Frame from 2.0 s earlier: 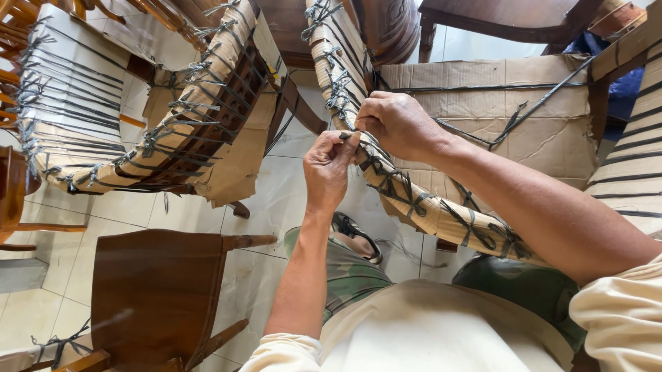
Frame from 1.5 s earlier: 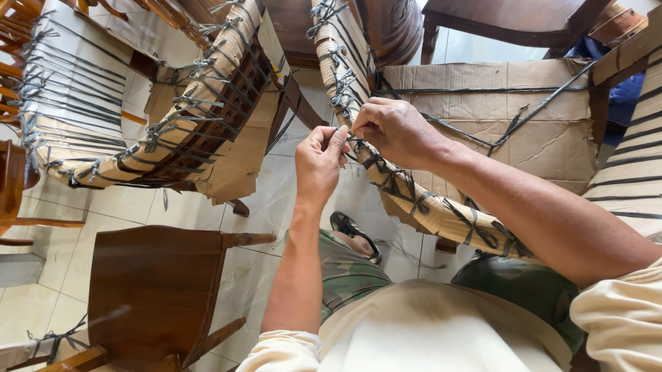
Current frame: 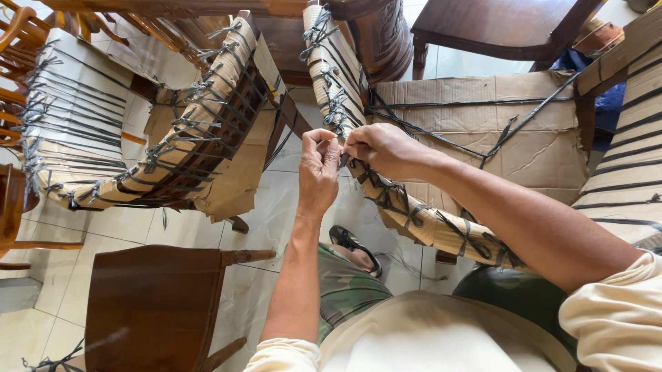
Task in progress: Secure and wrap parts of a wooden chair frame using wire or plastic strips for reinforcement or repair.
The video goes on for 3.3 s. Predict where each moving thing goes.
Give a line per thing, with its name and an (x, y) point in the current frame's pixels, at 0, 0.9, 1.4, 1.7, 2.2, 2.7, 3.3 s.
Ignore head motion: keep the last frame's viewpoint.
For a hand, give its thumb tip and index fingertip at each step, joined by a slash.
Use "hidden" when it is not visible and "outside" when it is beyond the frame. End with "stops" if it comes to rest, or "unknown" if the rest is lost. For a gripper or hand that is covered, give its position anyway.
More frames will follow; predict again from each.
left hand: (332, 142)/(332, 137) (339, 143)/(342, 150) (334, 144)/(331, 146) (333, 146)/(323, 142) (330, 140)/(324, 134) (353, 164)/(343, 155) (345, 167)/(344, 171)

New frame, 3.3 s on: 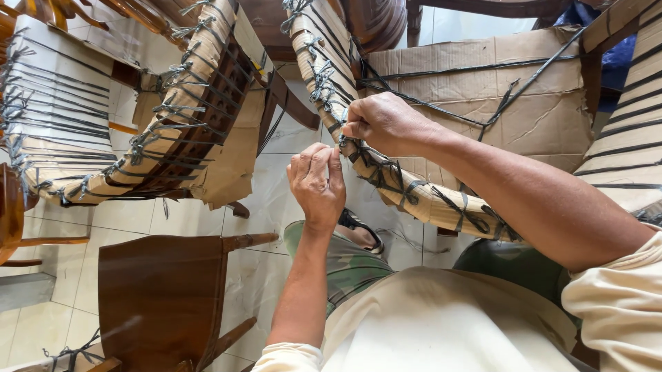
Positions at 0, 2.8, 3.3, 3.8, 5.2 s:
right hand: (347, 129)/(354, 134) outside outside outside (574, 46)/(574, 45)

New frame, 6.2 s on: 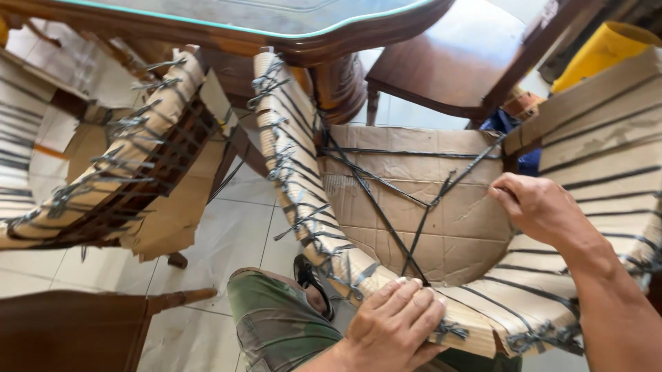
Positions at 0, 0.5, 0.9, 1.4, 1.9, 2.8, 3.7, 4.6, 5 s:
left hand: (447, 343)/(444, 299) (360, 331)/(356, 313) (283, 288)/(251, 271) (289, 287)/(261, 267) (290, 286)/(263, 265) (290, 285)/(263, 264) (282, 280)/(248, 274) (255, 286)/(249, 282) (276, 283)/(249, 280)
right hand: (497, 196)/(496, 192) (498, 202)/(500, 201) (497, 202)/(501, 202) (496, 202)/(499, 202) (495, 201)/(498, 201) (492, 199)/(496, 200) (500, 193)/(502, 192) (579, 163)/(575, 163) (620, 199)/(647, 181)

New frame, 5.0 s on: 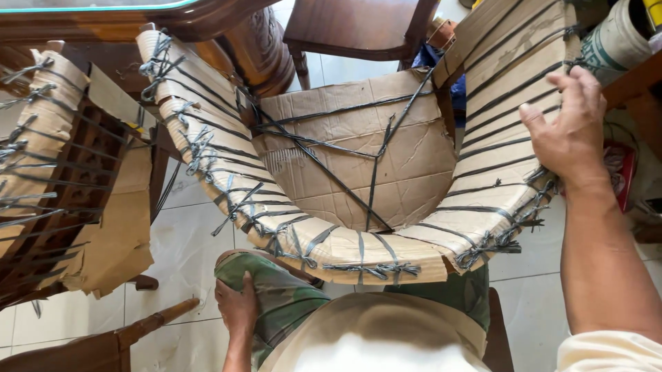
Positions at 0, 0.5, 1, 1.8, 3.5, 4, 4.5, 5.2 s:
left hand: (247, 275)/(219, 281) (250, 270)/(218, 275) (250, 269)/(218, 273) (249, 268)/(218, 273) (273, 267)/(227, 266) (267, 261)/(234, 261) (274, 244)/(251, 227) (309, 220)/(287, 177)
right hand: (534, 103)/(553, 79) (531, 107)/(543, 89) stops

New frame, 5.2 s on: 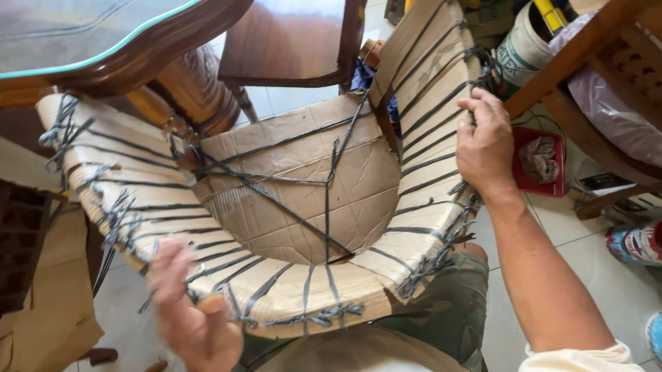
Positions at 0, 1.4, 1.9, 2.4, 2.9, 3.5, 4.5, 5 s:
right hand: (465, 124)/(460, 105) (630, 334)/(621, 313) outside (658, 336)/(640, 327) (629, 304)/(618, 297) (567, 165)/(553, 162) (473, 38)/(461, 30) (474, 23)/(466, 21)

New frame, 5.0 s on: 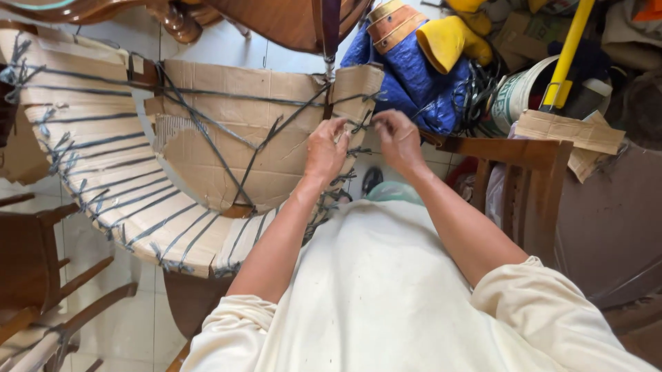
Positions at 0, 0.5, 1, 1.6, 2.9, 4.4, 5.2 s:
dark grey plastic tying strip: (355, 125) (362, 112) (348, 121) (351, 122) (357, 115) (362, 125) (366, 119)
left hand: (349, 134)/(347, 120) (365, 123)/(365, 111) (332, 107)/(342, 113) (344, 108)/(351, 113) (363, 122)/(359, 127) (360, 133)/(372, 134) (364, 119)/(362, 128)
right hand: (377, 126)/(373, 119) (372, 99)/(372, 102) (366, 126)/(357, 111) (371, 126)/(368, 130) (369, 114)/(368, 117) (371, 121)/(371, 125) (381, 118)/(376, 115)

